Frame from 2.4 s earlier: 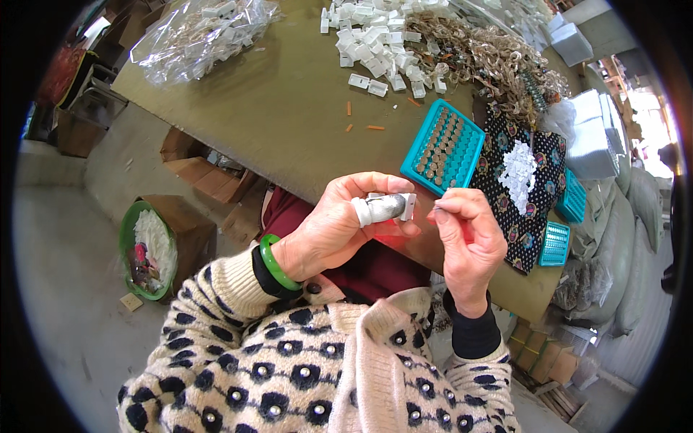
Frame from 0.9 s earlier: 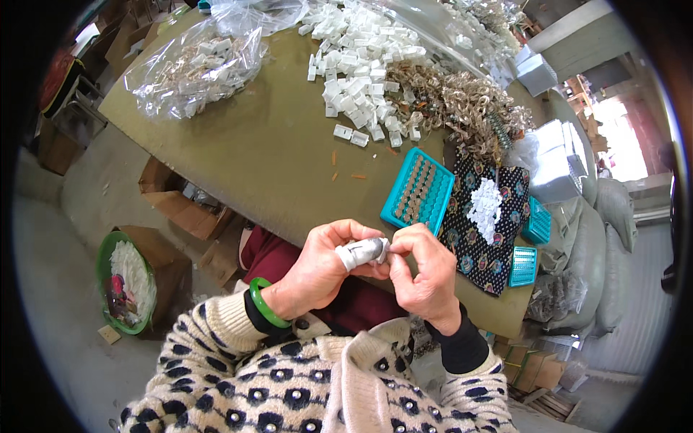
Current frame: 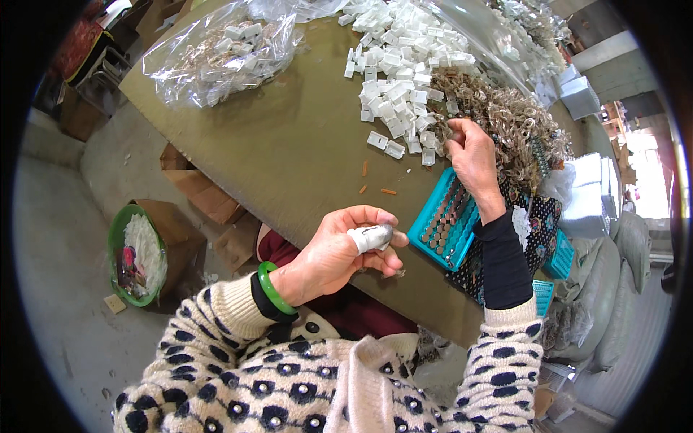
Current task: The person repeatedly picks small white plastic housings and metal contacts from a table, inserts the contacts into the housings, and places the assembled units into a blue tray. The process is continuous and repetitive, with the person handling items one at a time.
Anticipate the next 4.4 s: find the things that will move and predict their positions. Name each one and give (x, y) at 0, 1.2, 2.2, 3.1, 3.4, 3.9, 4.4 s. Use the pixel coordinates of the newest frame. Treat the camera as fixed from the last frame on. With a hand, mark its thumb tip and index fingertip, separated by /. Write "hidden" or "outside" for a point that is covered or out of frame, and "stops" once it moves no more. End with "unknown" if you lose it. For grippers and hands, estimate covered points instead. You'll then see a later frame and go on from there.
coiled wire with metal contact: hidden hidden (493, 164) (389, 241) (406, 262) (412, 274) (421, 278)
left hand: (384, 228)/(393, 222) (385, 233)/(398, 228) (386, 234)/(400, 226) (381, 246)/(391, 232) (375, 241)/(383, 237) (379, 253)/(383, 254) (388, 259)/(385, 258)
right hand: (452, 140)/(452, 123) (475, 152)/(471, 142) (510, 159)/(506, 156) (402, 250)/(410, 239) (399, 254)/(401, 250) (403, 260)/(400, 256) (403, 268)/(406, 259)

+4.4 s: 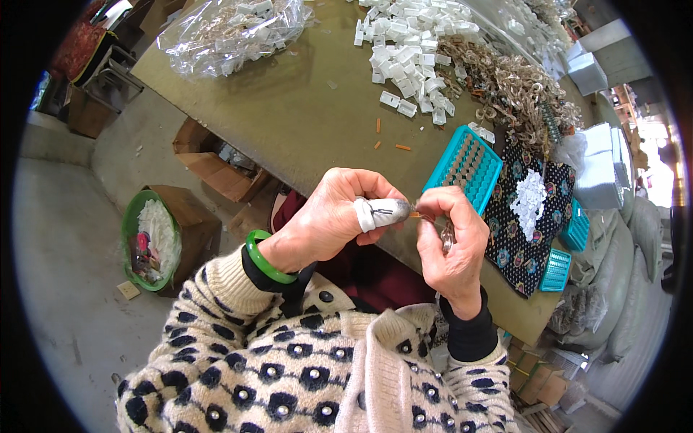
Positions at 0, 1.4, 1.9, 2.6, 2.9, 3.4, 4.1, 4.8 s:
white plastic housing with wire: hidden hidden hidden (368, 184) (357, 184) (366, 185) (366, 200) (366, 216)
white hinged plastic housing: (397, 104) (411, 163) (404, 163) (398, 171) (400, 172) (407, 170) (408, 174) (413, 201)
coiled wire with metal contact: (440, 228) (439, 196) (419, 212) (416, 217) (405, 212) (420, 196) (427, 203) hidden
left hand: (405, 206)/(402, 209) (392, 152)/(403, 145) (399, 182)/(411, 162) (385, 193)/(392, 169) (391, 199)/(391, 175) (405, 191)/(398, 177) (402, 180)/(408, 170) (400, 216)/(402, 199)
right hand: (421, 220)/(424, 208) (443, 191)/(447, 183) (424, 207)/(426, 199) (423, 199)/(429, 197) (408, 201)/(411, 197) (419, 210)/(418, 193) (424, 201)/(436, 199) (407, 211)/(408, 192)

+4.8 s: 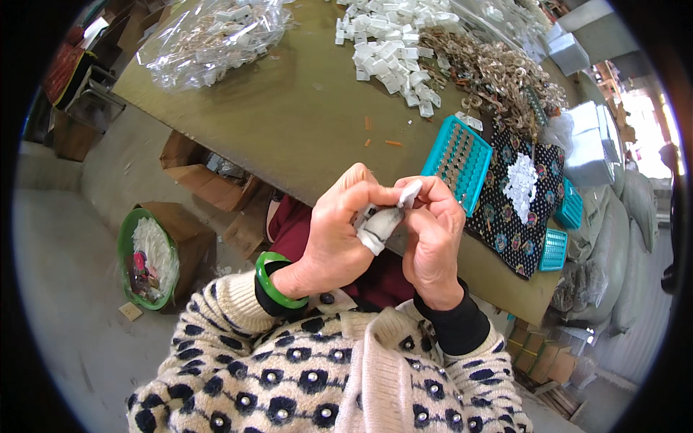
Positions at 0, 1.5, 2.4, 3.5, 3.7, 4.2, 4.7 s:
white plastic housing with wire: (364, 214) (397, 215) (384, 203) (390, 207) stops
white hinged plastic housing: (408, 196) (423, 214) (424, 192) (434, 196) stops
button cell battery: hidden (459, 205) (460, 196) (434, 201) (434, 203) (438, 208) (429, 209)
left hand: (397, 212)/(398, 195) (423, 225)/(418, 215) (419, 215)/(419, 188) (427, 220)/(426, 195) stops
right hand: (403, 206)/(402, 187) (468, 210)/(470, 204) (463, 198)/(467, 193) (443, 211)/(444, 202) (443, 210)/(446, 199) (445, 214)/(451, 207) (442, 210)/(447, 207)

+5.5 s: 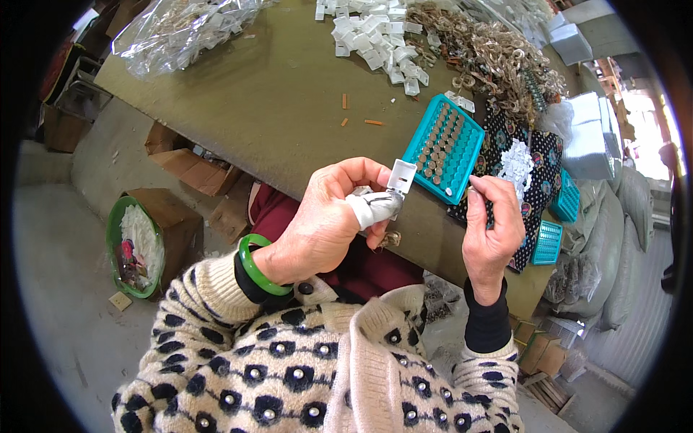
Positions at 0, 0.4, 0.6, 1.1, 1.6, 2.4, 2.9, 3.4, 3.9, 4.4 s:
white hinged plastic housing: (398, 186) (420, 179) (423, 177) (419, 176) (416, 185) (412, 188) (416, 194) (398, 203) (390, 197) (396, 203)
coiled wire with metal contact: (390, 236) (405, 231) (413, 229) (400, 227) (396, 231) (389, 238) (389, 249) (381, 256) hidden hidden
button cell battery: (448, 192) (445, 191) (455, 190) (425, 186) hidden hidden hidden hidden hidden hidden
left hand: (396, 195)/(396, 187) (395, 190)/(413, 174) (397, 186)/(416, 170) (394, 184)/(406, 170) (396, 201)/(402, 185) (384, 189)/(396, 183) (391, 188)/(396, 180) (386, 186)/(387, 189) (371, 192)/(382, 177) (375, 195)/(393, 182)
right hand: (469, 191)/(472, 181) (450, 194)/(453, 183) (456, 193)/(461, 187) (424, 188)/(436, 179) (419, 197)/(428, 175) (423, 184)/(433, 173) (407, 201)/(416, 175) (389, 210)/(401, 178) (508, 192)/(503, 179) (488, 190)/(491, 184)

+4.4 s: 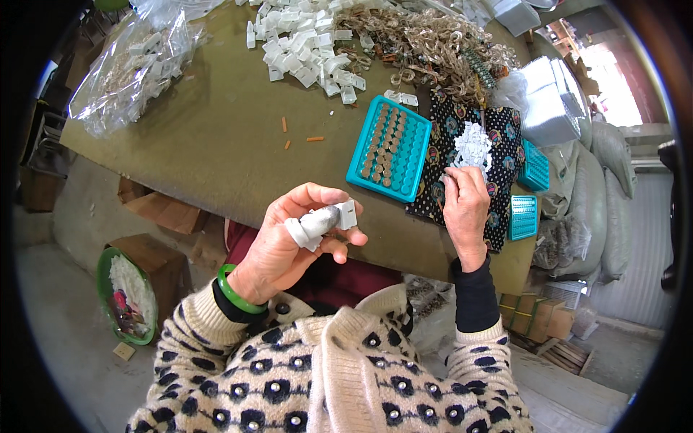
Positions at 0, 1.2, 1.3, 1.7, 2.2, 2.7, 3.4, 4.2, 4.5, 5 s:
white hinged plastic housing: (345, 214) (354, 219) (353, 218) (348, 221) (339, 194) hidden hidden hidden hidden hidden
coiled wire with metal contact: hidden hidden hidden hidden hidden (407, 59) (388, 77) (337, 135) (326, 170) (330, 184)
coiled wire with metal contact: hidden hidden hidden hidden hidden hidden (355, 125) (351, 158) (332, 201) (320, 206)
small white plastic tab: (445, 173) (365, 217) (364, 217) (357, 215) hidden hidden hidden hidden hidden hidden
left hand: (323, 211)/(339, 195) (332, 208)/(354, 195) (332, 208)/(353, 196) (331, 211)/(347, 201) (325, 179)/(340, 175) (329, 190)/(340, 180) (330, 188)/(338, 179) (276, 155)/(288, 131) (278, 157)/(292, 143) (277, 159)/(292, 149)
right hand: (448, 179)/(450, 172) (372, 214)/(368, 208) (371, 214)/(366, 209) (365, 217)/(368, 212) (411, 83)/(417, 92) (400, 66)/(406, 79) (402, 79)/(404, 90) (367, 146)/(368, 158) (352, 173)/(354, 179) (324, 167)/(325, 149)

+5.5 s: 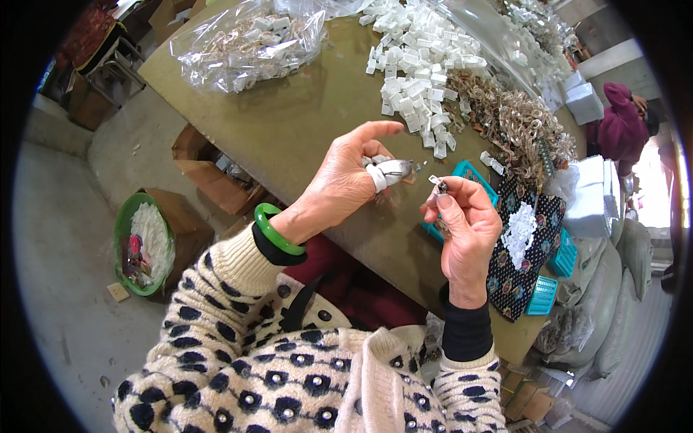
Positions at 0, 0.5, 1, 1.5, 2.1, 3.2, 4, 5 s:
coiled wire with metal contact: (441, 206) (434, 217) (419, 217) (407, 251) (411, 235) (425, 285) (442, 237) (422, 251)
coiled wire with metal contact: (390, 200) (382, 161) stops
white hinged plastic housing: hidden hidden hidden hidden hidden (449, 145) (436, 211) (414, 205)
left hand: (406, 164)/(408, 151) (403, 204)/(408, 197) (396, 214)/(399, 210) (388, 228)/(398, 235) (398, 206)/(399, 214) (432, 138)/(436, 136) (426, 230)/(435, 209) (403, 233)/(405, 210)
right hand: (441, 197)/(442, 183) (420, 218)/(431, 197) (411, 221)/(423, 208) (410, 244)/(418, 239) (416, 241)/(423, 237) (424, 268)/(429, 259) (445, 221)/(447, 213) (429, 225)/(432, 225)

